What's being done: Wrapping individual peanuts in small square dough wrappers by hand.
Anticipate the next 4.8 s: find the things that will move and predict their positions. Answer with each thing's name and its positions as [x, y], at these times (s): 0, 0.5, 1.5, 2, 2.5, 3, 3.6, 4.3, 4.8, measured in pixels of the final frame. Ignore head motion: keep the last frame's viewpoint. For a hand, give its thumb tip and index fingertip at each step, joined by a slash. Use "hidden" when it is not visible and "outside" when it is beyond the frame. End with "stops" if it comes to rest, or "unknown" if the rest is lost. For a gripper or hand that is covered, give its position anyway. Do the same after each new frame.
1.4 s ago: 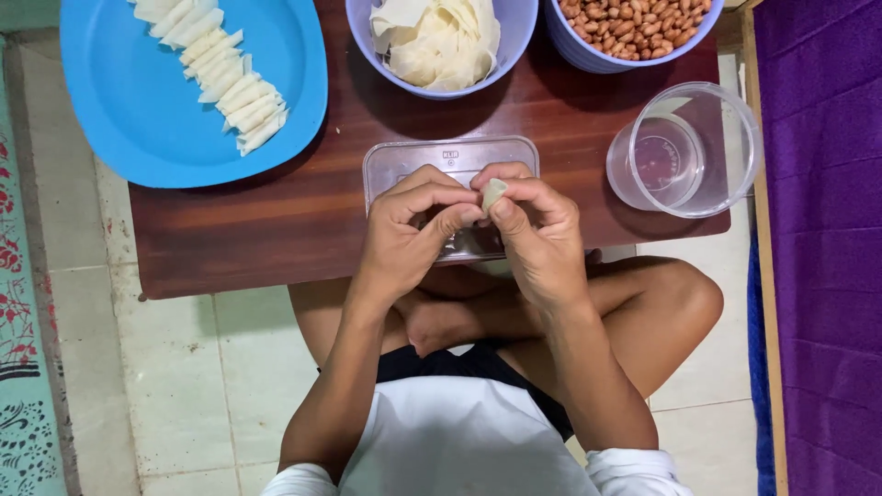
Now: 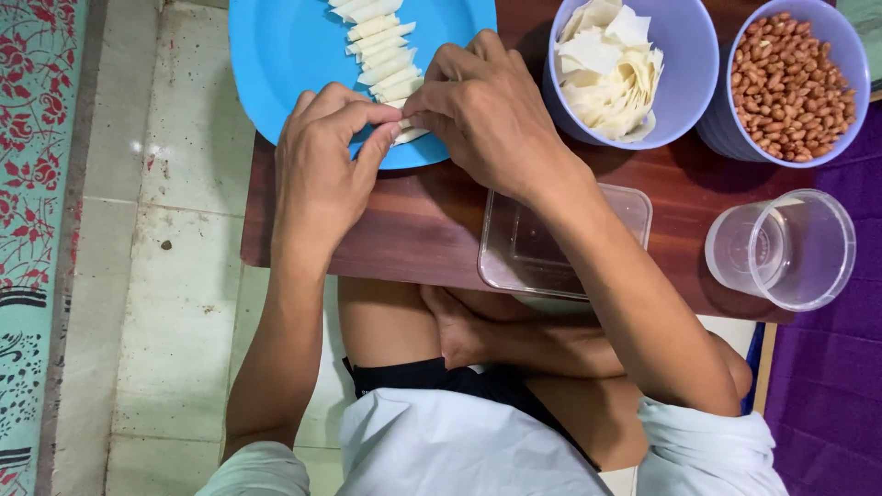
rolled dough wrapper with peanut: [405, 124] [407, 125] [445, 146] stops
square dough wrapper: [590, 52] [590, 52] [590, 52] [635, 73] [616, 168] [656, 165] [673, 118] [653, 113] [637, 116]
left hand: [395, 129]/[395, 113] [392, 128]/[392, 119] [572, 158]/[587, 137] [587, 145]/[600, 117] [656, 204]/[661, 186] [639, 131]/[654, 119] [635, 86]/[639, 81] [667, 103]/[699, 65] [684, 123]/[682, 113]
right hand: [425, 112]/[415, 112] [424, 111]/[419, 111] [665, 122]/[676, 87] [710, 90]/[702, 82] [677, 200]/[671, 177] [734, 174]/[724, 168] [749, 137]/[750, 118] [638, 166]/[718, 98] [711, 131]/[709, 123]

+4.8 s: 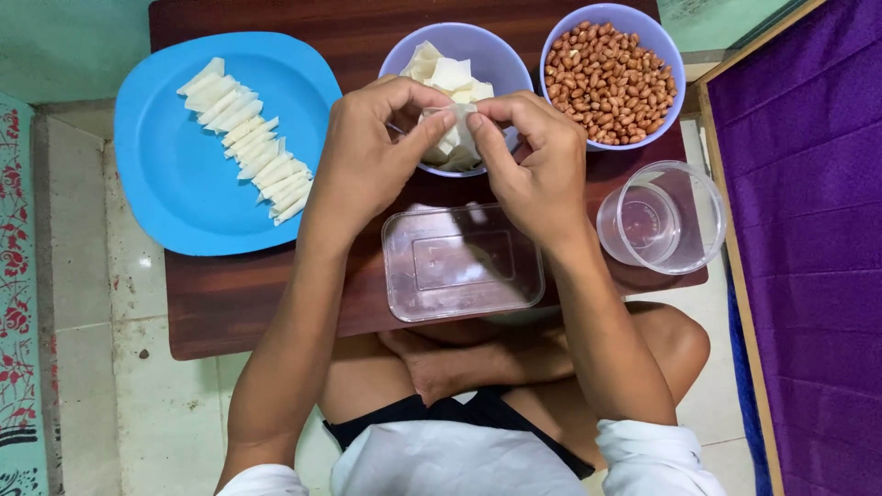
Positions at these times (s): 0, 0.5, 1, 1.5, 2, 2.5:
square dough wrapper: [458, 124] [512, 95] [509, 111] [485, 170] [498, 132] [514, 129]
left hand: [450, 121]/[450, 114] [410, 78]/[414, 66] [437, 96]/[420, 54] [487, 162]/[489, 158] [432, 112]/[436, 97] [436, 114]/[444, 99]
right hand: [474, 120]/[473, 115] [528, 93]/[541, 64] [527, 116]/[536, 78] [493, 168]/[513, 129] [503, 128]/[510, 120] [534, 99]/[527, 79]

